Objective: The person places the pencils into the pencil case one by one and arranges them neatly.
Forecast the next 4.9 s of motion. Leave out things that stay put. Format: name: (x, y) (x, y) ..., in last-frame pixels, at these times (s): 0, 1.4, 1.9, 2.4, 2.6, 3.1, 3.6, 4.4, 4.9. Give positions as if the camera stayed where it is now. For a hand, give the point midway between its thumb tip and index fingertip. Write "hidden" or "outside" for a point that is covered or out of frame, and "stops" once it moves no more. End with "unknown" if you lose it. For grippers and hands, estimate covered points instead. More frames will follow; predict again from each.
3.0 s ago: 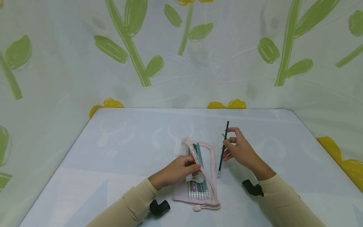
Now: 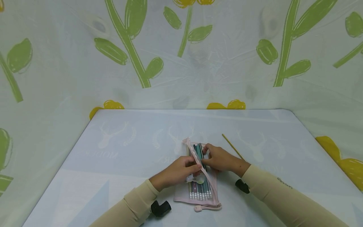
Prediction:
right hand: (201, 159) (202, 163) (205, 158) (215, 150) (217, 148) (223, 146) (227, 144) (230, 147) (229, 147)

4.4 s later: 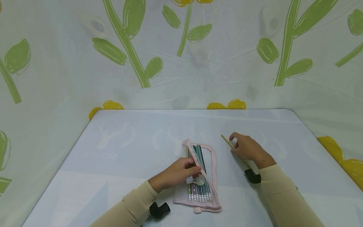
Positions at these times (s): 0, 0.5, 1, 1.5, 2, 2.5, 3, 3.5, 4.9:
yellow pencil: (236, 151) (235, 152) (235, 153) (234, 152) (232, 151) (230, 151) (226, 150) (221, 150) (212, 159)
right hand: (230, 147) (229, 148) (229, 146) (226, 143) (225, 139) (224, 135) (224, 132) (221, 131) (210, 141)

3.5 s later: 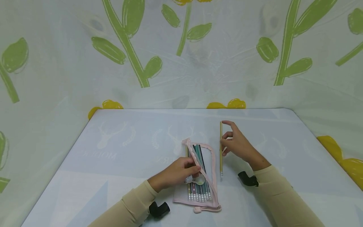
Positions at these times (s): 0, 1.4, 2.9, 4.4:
yellow pencil: (221, 150) (212, 159) (208, 168) (206, 169)
right hand: (221, 131) (209, 140) (204, 151) (201, 152)

